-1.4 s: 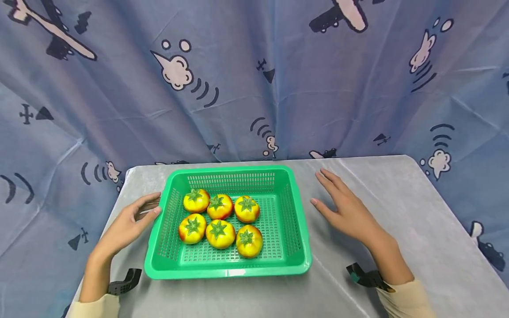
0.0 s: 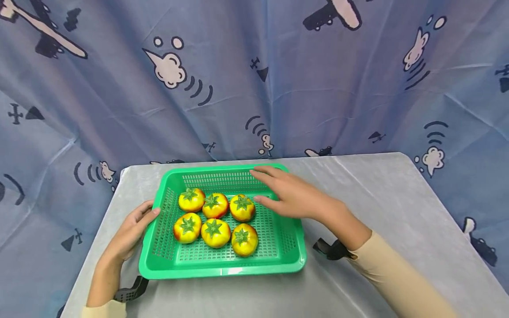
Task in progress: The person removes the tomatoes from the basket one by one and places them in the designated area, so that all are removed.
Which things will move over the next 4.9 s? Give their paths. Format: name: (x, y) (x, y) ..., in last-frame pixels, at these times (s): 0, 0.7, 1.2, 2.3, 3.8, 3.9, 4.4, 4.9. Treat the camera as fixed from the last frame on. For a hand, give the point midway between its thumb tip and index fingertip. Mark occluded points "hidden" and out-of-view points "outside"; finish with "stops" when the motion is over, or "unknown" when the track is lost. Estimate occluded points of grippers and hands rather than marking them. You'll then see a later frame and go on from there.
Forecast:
yellow-red tomato: (243, 208) (243, 208) (242, 207) (241, 208) (245, 192) (245, 191) (256, 184) (264, 182)
right hand: (261, 185) (243, 201) (240, 206) (242, 208) (245, 194) (245, 192) (257, 185) (265, 183)

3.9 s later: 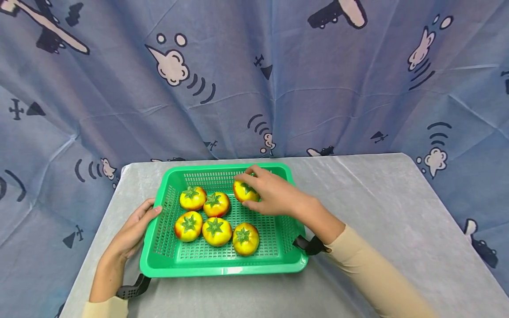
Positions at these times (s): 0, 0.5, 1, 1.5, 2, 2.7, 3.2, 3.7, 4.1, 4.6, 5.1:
yellow-red tomato: (247, 190) (258, 183) (267, 181) (273, 181) (283, 178) (305, 178) (309, 183) (313, 182) (313, 185) stops
right hand: (247, 192) (259, 184) (267, 182) (276, 181) (285, 179) (311, 177) (314, 181) (317, 181) (318, 182) stops

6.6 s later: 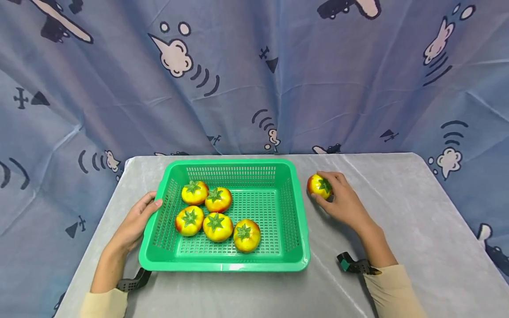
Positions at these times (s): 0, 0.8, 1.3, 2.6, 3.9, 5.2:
right hand: (324, 184) (325, 184) (325, 184) (324, 184) (325, 178) (299, 164)

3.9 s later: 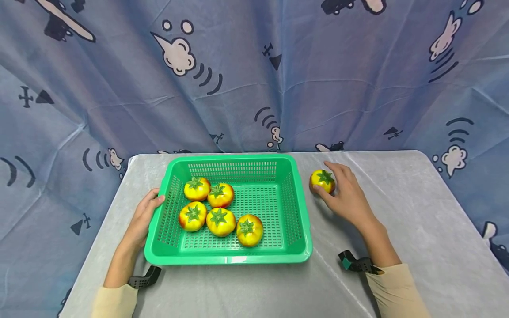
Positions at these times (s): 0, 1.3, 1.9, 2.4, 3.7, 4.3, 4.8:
right hand: (328, 176) (302, 163) (281, 164) (266, 166) (231, 185) (223, 193) (221, 196)

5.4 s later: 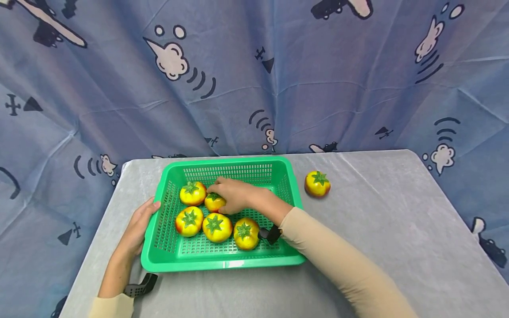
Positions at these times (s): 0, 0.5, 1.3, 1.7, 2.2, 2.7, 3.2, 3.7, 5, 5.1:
yellow-red tomato: (216, 201) (218, 199) (226, 193) (230, 191) (239, 187) (258, 180) (277, 177) (288, 177) (328, 179) (330, 177)
right hand: (222, 201) (222, 200) (231, 194) (235, 192) (244, 188) (261, 182) (281, 178) (292, 177) (334, 178) (335, 177)

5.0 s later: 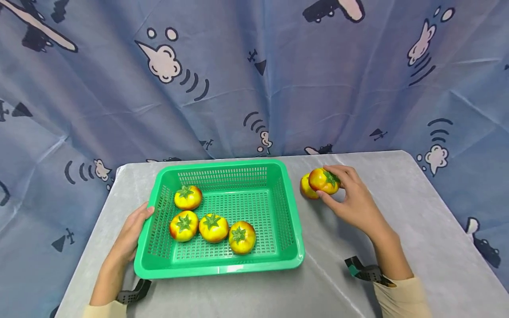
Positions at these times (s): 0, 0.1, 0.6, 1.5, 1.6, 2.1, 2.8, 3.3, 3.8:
yellow-red tomato: (324, 181) (326, 179) (339, 178) (340, 182) (340, 183) stops
right hand: (330, 181) (331, 180) (344, 176) (346, 180) (345, 181) stops

